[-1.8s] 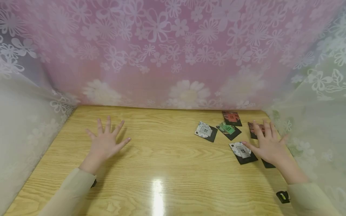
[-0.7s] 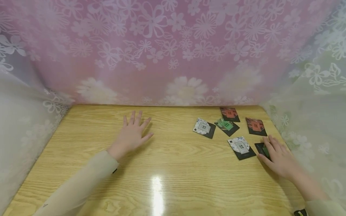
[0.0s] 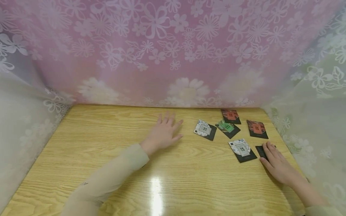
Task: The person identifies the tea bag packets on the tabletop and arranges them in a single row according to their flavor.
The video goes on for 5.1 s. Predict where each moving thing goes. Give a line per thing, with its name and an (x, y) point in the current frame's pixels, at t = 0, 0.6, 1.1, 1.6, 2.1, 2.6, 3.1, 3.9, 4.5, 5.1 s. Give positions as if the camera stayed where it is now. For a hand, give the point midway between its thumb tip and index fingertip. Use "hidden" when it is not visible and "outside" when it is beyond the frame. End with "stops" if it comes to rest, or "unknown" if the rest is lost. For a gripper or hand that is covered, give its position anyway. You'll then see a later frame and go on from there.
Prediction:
white and black tea bag packet: (205, 130) (206, 130) (207, 130) (202, 132) (188, 132) (174, 133) (155, 131) (137, 128) (137, 127) (129, 127)
left hand: (187, 127) (207, 131) (213, 131) (207, 133) (193, 133) (177, 134) (158, 131) (140, 127) (142, 125) (137, 128)

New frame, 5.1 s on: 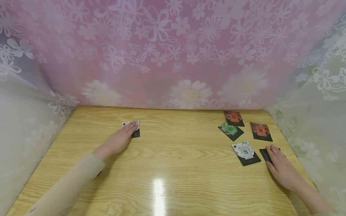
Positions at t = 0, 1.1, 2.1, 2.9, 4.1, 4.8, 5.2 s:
white and black tea bag packet: (131, 129) (119, 131) (118, 131) stops
left hand: (139, 130) (127, 133) (126, 132) (150, 130) (215, 143) (244, 152) (250, 156)

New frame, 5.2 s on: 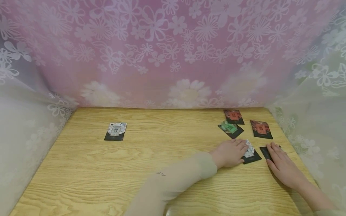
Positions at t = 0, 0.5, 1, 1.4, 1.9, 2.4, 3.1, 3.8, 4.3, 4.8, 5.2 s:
white and black tea bag packet: (247, 152) (243, 153) (235, 155) (218, 155) (200, 149) (182, 142) (158, 136) (157, 133) (154, 132) (149, 133) (147, 132)
left hand: (250, 154) (247, 156) (237, 158) (220, 158) (202, 152) (183, 144) (161, 135) (165, 132) (163, 133) (159, 133) (156, 133)

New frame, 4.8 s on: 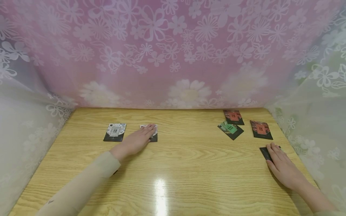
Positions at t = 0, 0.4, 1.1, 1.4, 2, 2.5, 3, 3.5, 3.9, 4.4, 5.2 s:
green and black tea bag packet: (271, 155) (271, 155) (271, 155) (271, 155) (261, 157) (243, 155) (225, 152) (207, 142) (197, 136) (187, 135) (171, 134)
right hand: (270, 151) (269, 151) (270, 151) (269, 151) (260, 153) (240, 154) (222, 152) (205, 142) (195, 137) unknown

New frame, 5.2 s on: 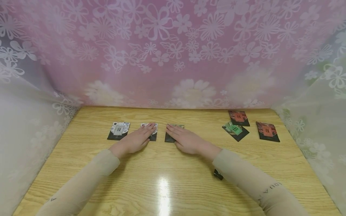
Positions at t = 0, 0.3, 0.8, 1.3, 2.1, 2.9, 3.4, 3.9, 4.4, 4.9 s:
green and black tea bag packet: (236, 131) (236, 131) (236, 131) (236, 131) (236, 131) (238, 132) (235, 133) (229, 135) (215, 135) (204, 135)

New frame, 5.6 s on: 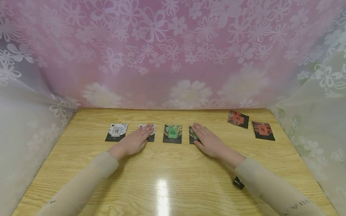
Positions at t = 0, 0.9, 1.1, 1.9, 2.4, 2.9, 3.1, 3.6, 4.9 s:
red and black tea bag packet: (238, 119) (238, 119) (238, 119) (238, 119) (238, 119) (238, 120) (237, 122) (232, 129) (226, 134)
right hand: (196, 133) (204, 131) (210, 128) (233, 122) (239, 118) (239, 119) (238, 121) (233, 129) (227, 134)

